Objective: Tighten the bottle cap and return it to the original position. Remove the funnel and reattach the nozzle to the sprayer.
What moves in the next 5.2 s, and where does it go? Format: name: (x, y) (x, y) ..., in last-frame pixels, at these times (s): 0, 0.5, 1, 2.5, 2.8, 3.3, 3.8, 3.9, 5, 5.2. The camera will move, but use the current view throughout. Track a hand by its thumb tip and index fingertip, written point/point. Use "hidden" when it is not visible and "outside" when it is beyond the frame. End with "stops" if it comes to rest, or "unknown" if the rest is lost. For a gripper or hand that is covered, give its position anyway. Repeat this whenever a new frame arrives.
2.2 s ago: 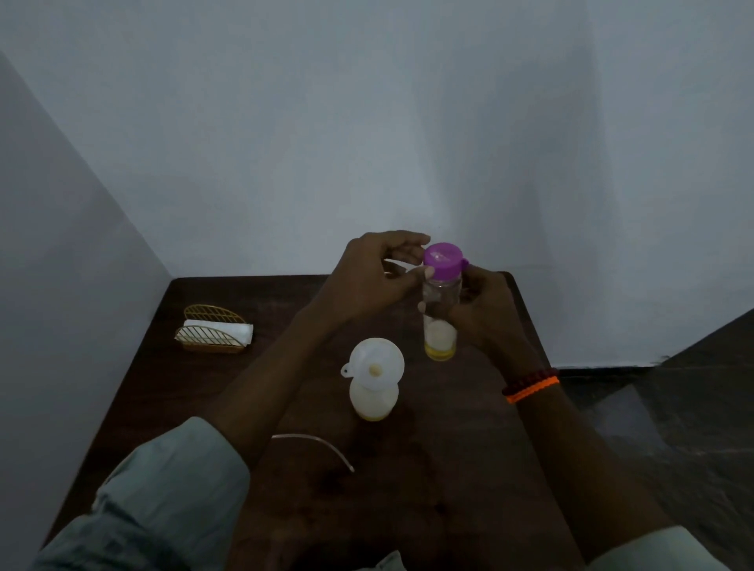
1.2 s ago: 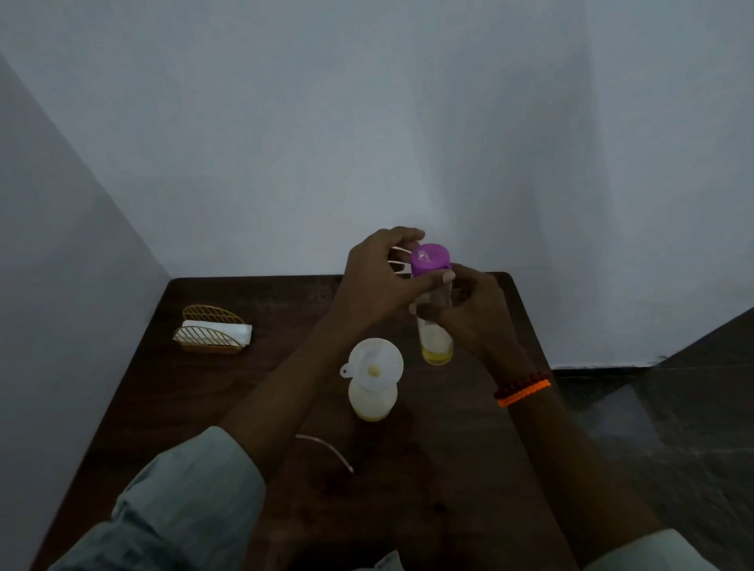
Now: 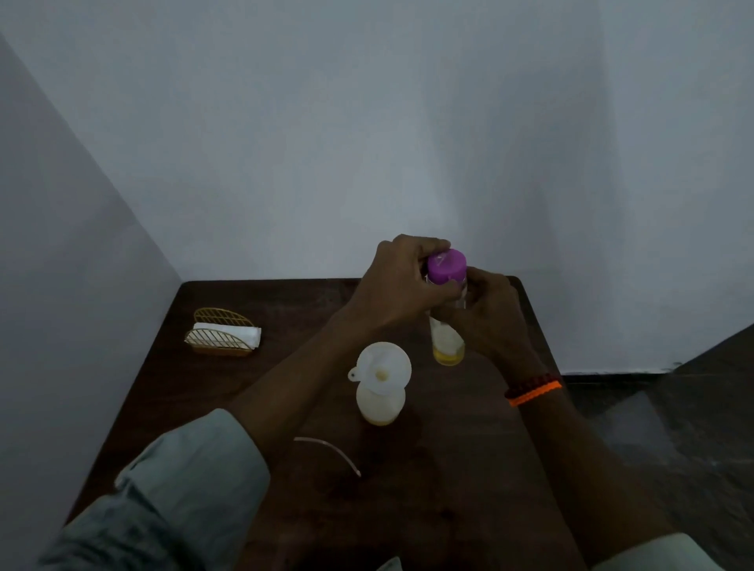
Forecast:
tall clear bottle: (447, 318) (356, 247) (305, 254) (300, 261) stops
purple bottle cap: (447, 266) (352, 198) (295, 218) (291, 229) stops
white plastic funnel: (383, 369) (383, 369) (383, 369) (383, 369) (383, 366) (382, 364) (381, 343) (377, 333) (341, 287) (342, 288)
left hand: (458, 286)/(443, 236) (352, 221)/(353, 176) (289, 229)/(285, 209) (343, 344)/(344, 354) (356, 366)/(359, 371) (352, 366)/(357, 366) (349, 344)/(356, 343) (345, 335)/(351, 333) (320, 296)/(324, 296) (320, 297)/(324, 297)
right hand: (428, 305)/(439, 281) (344, 244)/(356, 220) (288, 250)/(305, 233) (383, 305)/(386, 307) (407, 353)/(401, 354) (410, 353)/(402, 353) (407, 331)/(400, 330) (403, 322)/(396, 320) (356, 278)/(354, 275) (356, 278)/(355, 276)

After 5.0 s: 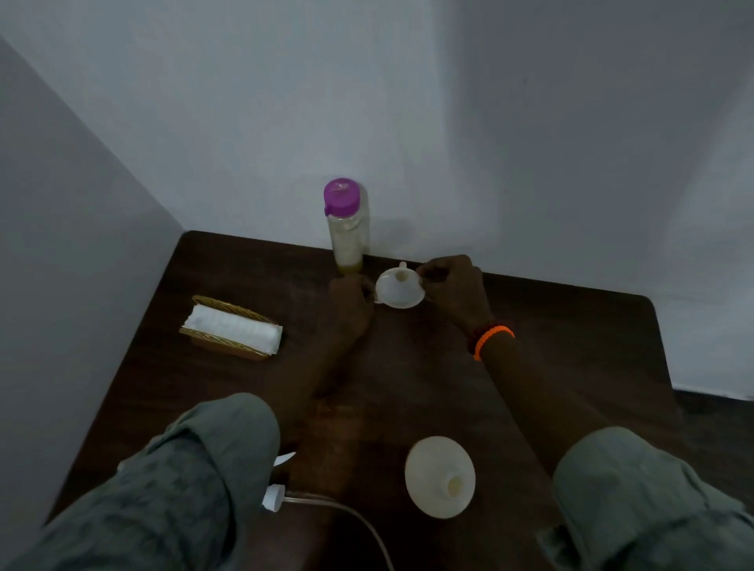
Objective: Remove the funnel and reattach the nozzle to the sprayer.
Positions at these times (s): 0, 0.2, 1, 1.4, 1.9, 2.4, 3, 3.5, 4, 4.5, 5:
white spray nozzle with tube: (275, 491) (275, 491) (275, 491) (275, 491) (262, 491) (237, 494) (242, 540) outside outside (491, 514) (491, 520)
left hand: (368, 293)/(374, 292) (368, 293)/(374, 292) (311, 367)/(308, 360) (251, 471)/(239, 486) (267, 477)/(248, 473) (246, 490)/(233, 466) outside outside outside (479, 516)/(474, 484) (488, 517)/(498, 489)
right hand: (427, 281)/(423, 273) (426, 279)/(424, 273) (507, 347)/(504, 342) outside outside outside (477, 482)/(474, 471) (462, 491)/(461, 480) (442, 506)/(450, 468) (440, 505)/(462, 470) (445, 507)/(468, 469)

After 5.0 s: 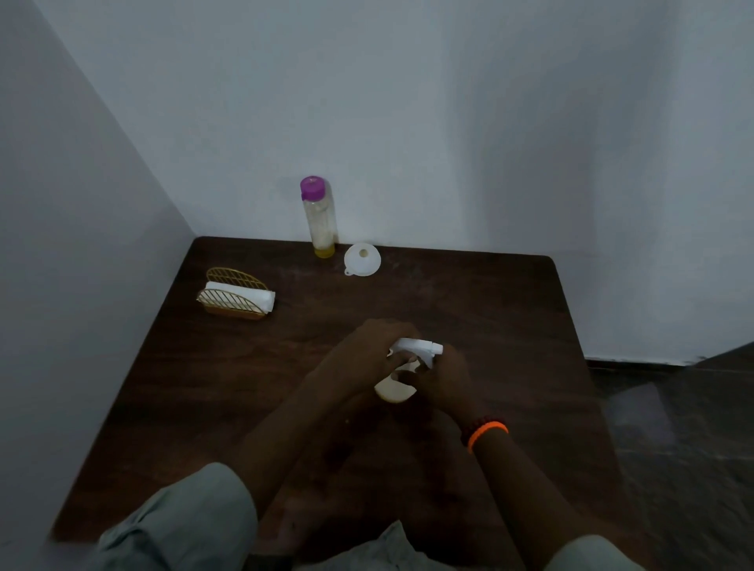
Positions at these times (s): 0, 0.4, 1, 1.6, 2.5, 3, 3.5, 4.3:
left hand: (414, 352)/(420, 338) (413, 362)/(417, 342) (408, 364)/(415, 327) (411, 360)/(407, 315) (409, 366)/(401, 310) (413, 363)/(394, 306) (420, 357)/(388, 303) (410, 343)/(367, 310)

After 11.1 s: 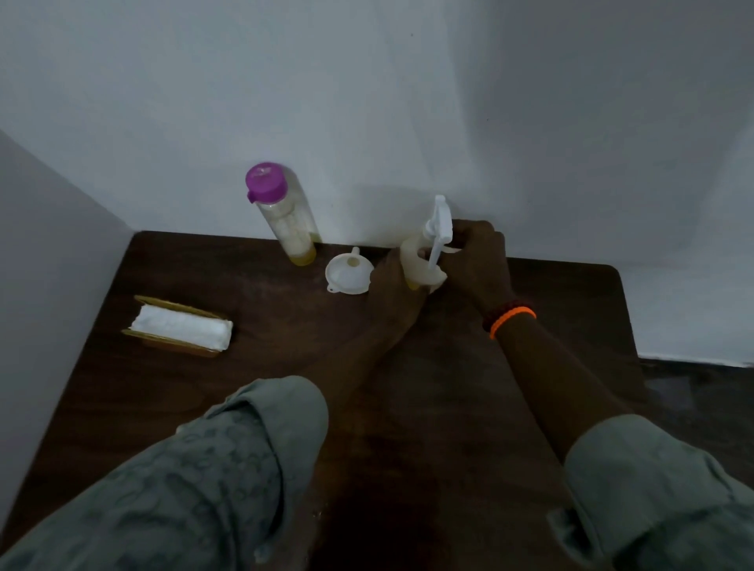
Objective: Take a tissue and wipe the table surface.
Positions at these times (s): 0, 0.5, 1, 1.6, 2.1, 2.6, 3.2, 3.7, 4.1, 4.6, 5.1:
white paper tissue: hidden hidden hidden hidden (178, 323) (177, 324) (162, 324) (138, 325) (119, 333) (144, 423) (197, 471)
left hand: (429, 287)/(410, 266) (414, 340)/(417, 332) (232, 397)/(231, 382) (92, 316)/(99, 310) (130, 314)/(134, 307) (128, 311)/(131, 306) (127, 312)/(121, 293) (146, 331)/(139, 297) (121, 347)/(114, 319) (123, 414)/(130, 381) (140, 436)/(161, 411)
right hand: (423, 251)/(431, 236) (427, 329)/(439, 315) (264, 382)/(266, 376) (225, 335)/(224, 326) (220, 323)/(229, 314) (221, 326)/(221, 323) (197, 330)/(185, 317) (155, 314)/(156, 305) (126, 319)/(143, 298) (118, 429)/(144, 373) (239, 433)/(218, 411)

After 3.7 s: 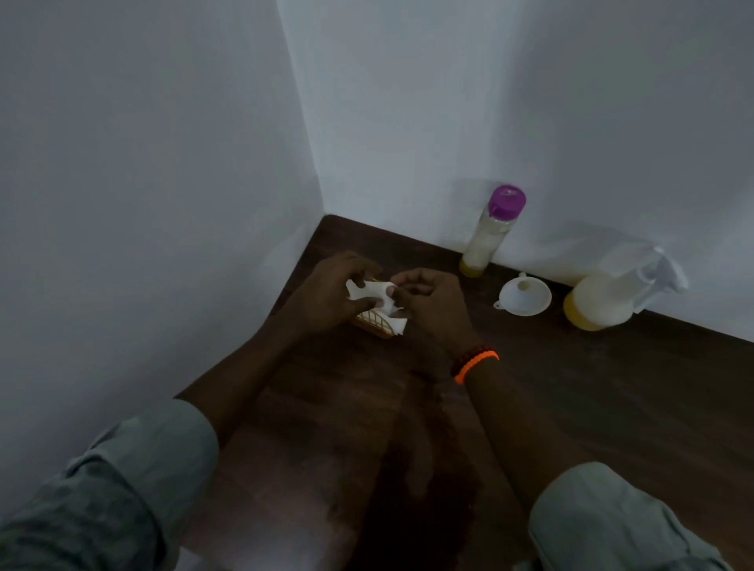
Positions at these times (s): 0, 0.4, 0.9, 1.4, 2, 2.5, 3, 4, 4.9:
white paper tissue: (375, 297) (386, 301) (446, 381) (481, 434) (497, 474) (493, 452) (538, 418) (364, 445) (474, 476)
left hand: (380, 304)/(380, 274) (390, 313)/(384, 288) (426, 369)/(436, 344) (451, 391)/(470, 376) (480, 386)/(532, 397) (460, 410)/(493, 404) (506, 398)/(519, 386) (310, 428)/(318, 414) (318, 441)/(327, 426)
right hand: (391, 291)/(392, 284) (402, 291)/(405, 276) (448, 381)/(455, 341) (519, 412)/(511, 389) (519, 482)/(497, 422) (452, 511)/(489, 436) (578, 432)/(564, 403) (332, 487)/(351, 426) (418, 485)/(473, 444)

